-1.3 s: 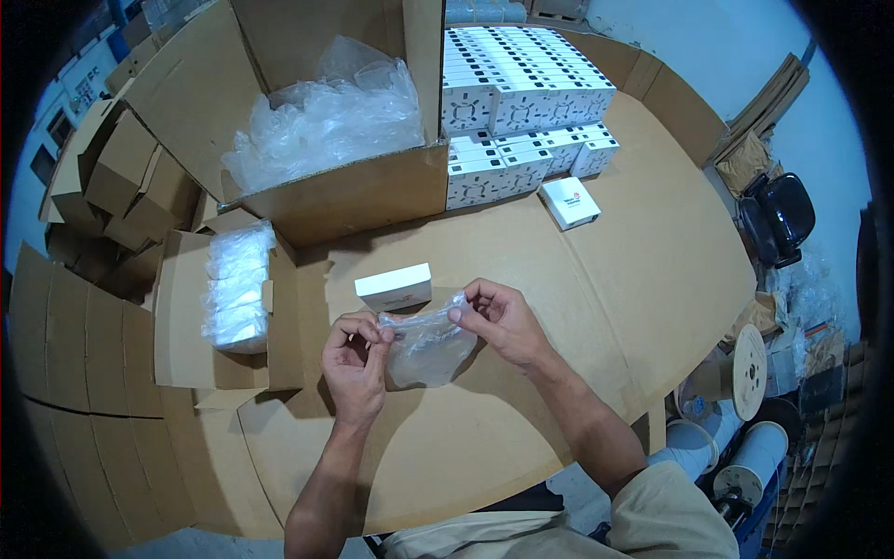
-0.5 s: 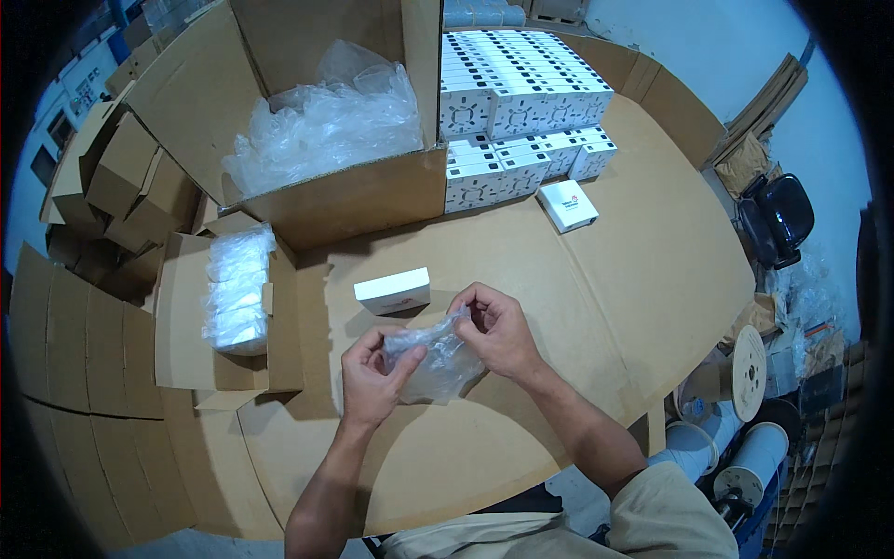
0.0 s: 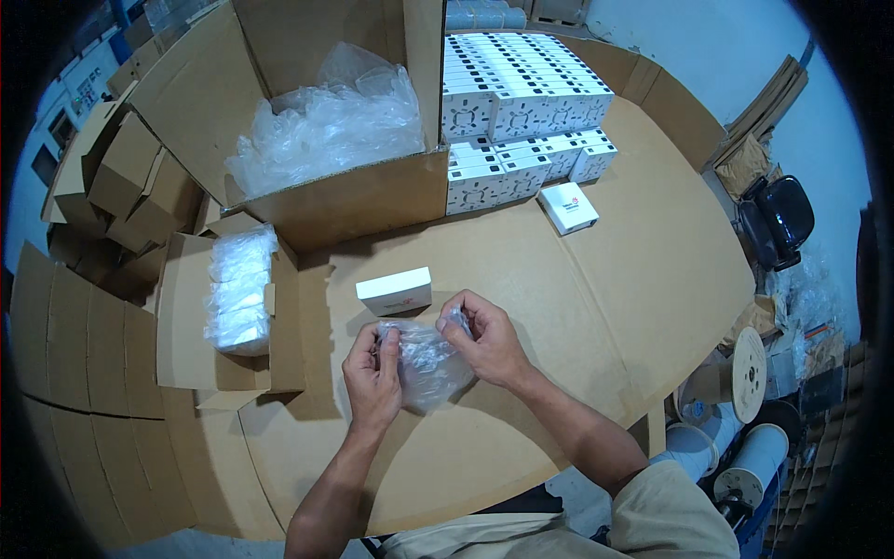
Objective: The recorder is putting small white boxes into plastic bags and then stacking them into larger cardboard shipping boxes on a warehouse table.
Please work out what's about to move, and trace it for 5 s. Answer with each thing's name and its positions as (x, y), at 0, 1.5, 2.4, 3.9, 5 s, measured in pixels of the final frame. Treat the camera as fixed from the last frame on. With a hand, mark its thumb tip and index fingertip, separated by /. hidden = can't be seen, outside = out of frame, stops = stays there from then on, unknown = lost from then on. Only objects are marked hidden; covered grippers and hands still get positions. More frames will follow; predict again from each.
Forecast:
clear plastic bag: (425, 366) (423, 339) (420, 347) (417, 370) (425, 365)
left hand: (392, 330)/(399, 334) (384, 357)/(378, 319) (380, 340)/(393, 349) (388, 337)/(365, 314) (420, 348)/(410, 338)
right hand: (443, 317)/(443, 324) (462, 315)/(461, 328) (439, 315)/(454, 306) (433, 322)/(429, 323) (445, 328)/(445, 314)

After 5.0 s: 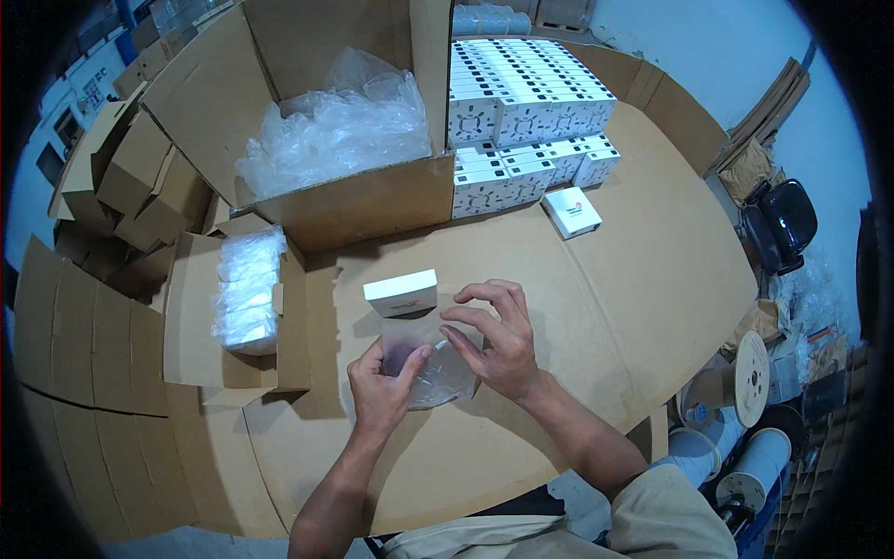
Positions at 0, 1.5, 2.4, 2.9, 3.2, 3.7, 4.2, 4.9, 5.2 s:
clear plastic bag: (430, 365) (428, 365) (425, 342) (410, 339) (417, 339) stops
small white box with logo: (401, 293) (401, 293) (401, 293) (411, 295) (438, 268) (452, 247) (439, 271) (432, 295) (425, 302)
left hand: (425, 349)/(415, 338) (437, 374)/(426, 347) (438, 366)/(419, 344) (425, 359)/(407, 335) (430, 365)/(412, 338) (434, 370)/(415, 339) (428, 367)/(409, 337) stops
right hand: (450, 329)/(451, 314) (425, 358)/(410, 343) (477, 279)/(457, 252) (442, 299)/(427, 269) (458, 286)/(452, 253) (477, 265)/(494, 249) (470, 279)/(486, 261) (459, 289)/(472, 270) (454, 291)/(460, 272)

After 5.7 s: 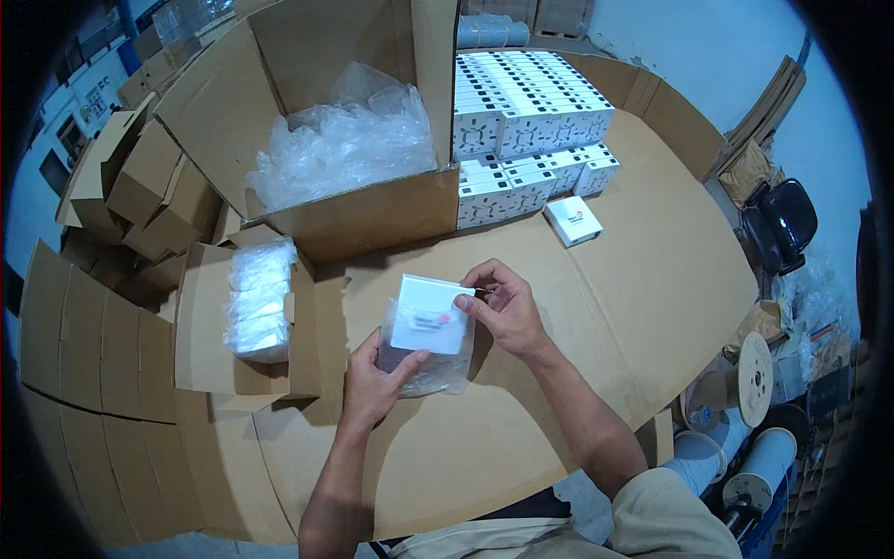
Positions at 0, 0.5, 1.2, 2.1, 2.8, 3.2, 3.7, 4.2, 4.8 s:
clear plastic bag: (427, 347) (427, 346) (415, 336) (415, 336) (414, 327) (418, 334) (415, 332) stops
small white box with logo: (432, 314) (427, 331) (413, 329) (416, 339) (416, 333) (418, 336) (417, 334) stops
left hand: (427, 354)/(414, 333) (419, 343)/(413, 332) (404, 333)/(398, 323) (369, 331)/(387, 328) (397, 334)/(388, 316) (396, 335)/(398, 329) (389, 330)/(382, 336) (386, 317)/(370, 315) (388, 319)/(373, 312)
right hand: (459, 299)/(464, 285) (454, 308)/(455, 302) (433, 310)/(427, 300) (449, 301)/(432, 301) (432, 330)/(422, 304) (441, 329)/(431, 322) (436, 319)/(450, 323) (447, 318)/(449, 293) (437, 330)/(425, 308)

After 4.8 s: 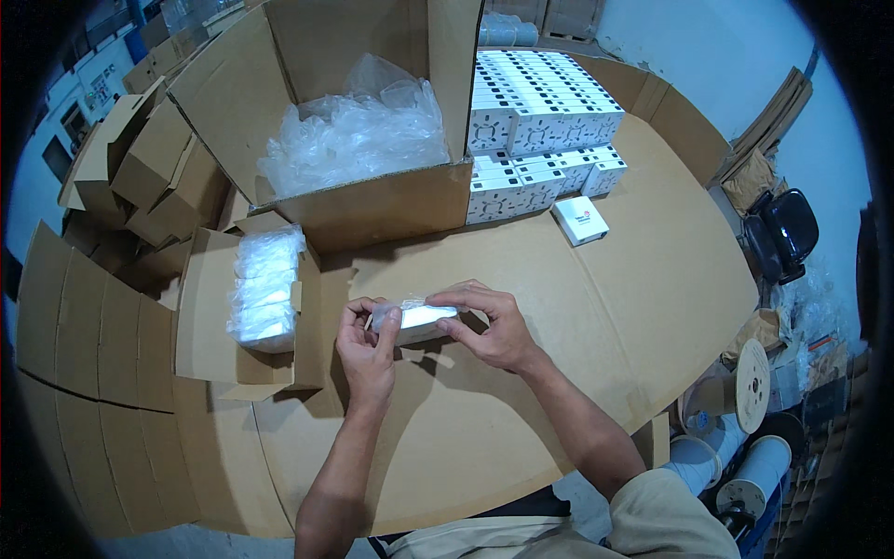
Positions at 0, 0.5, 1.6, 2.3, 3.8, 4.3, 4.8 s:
clear plastic bag: (418, 321) (426, 320) (417, 324) (355, 295) (261, 353) stops
small white box with logo: (419, 323) (426, 320) (418, 324) (358, 295) (264, 353) stops
left hand: (394, 311)/(380, 305) (407, 333)/(391, 324) (422, 337)/(388, 297) (419, 434)/(397, 402) (408, 423)/(395, 399) (403, 426)/(392, 404) (411, 417)/(393, 396)
right hand: (444, 323)/(433, 301) (442, 325)/(436, 303) (449, 322)/(438, 303) (408, 299)/(404, 275) (301, 352)/(286, 329) (298, 354)/(293, 342) (304, 353)/(299, 348)

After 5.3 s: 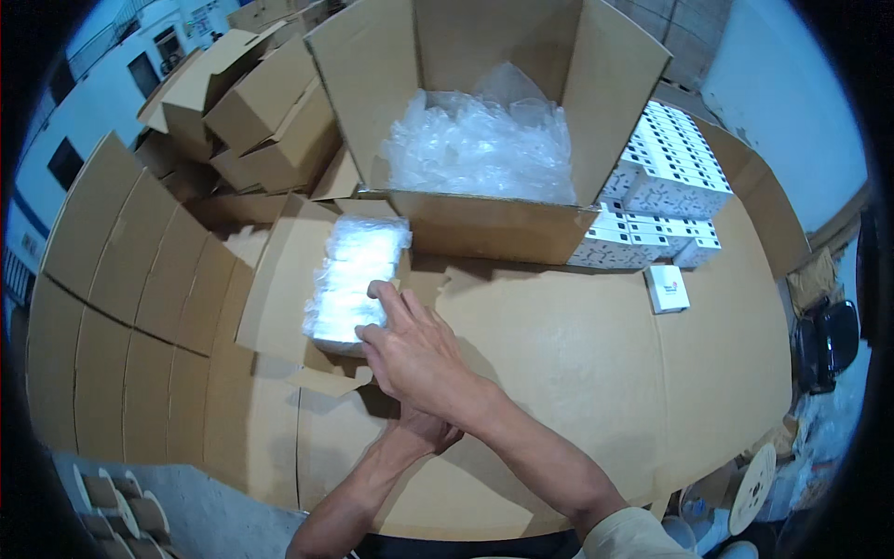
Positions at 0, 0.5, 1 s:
left hand: (462, 418)/(467, 375) (461, 412)/(472, 376) (451, 386)/(454, 376)
right hand: (374, 349)/(372, 336) (388, 357)/(369, 307) (641, 232)/(649, 196)

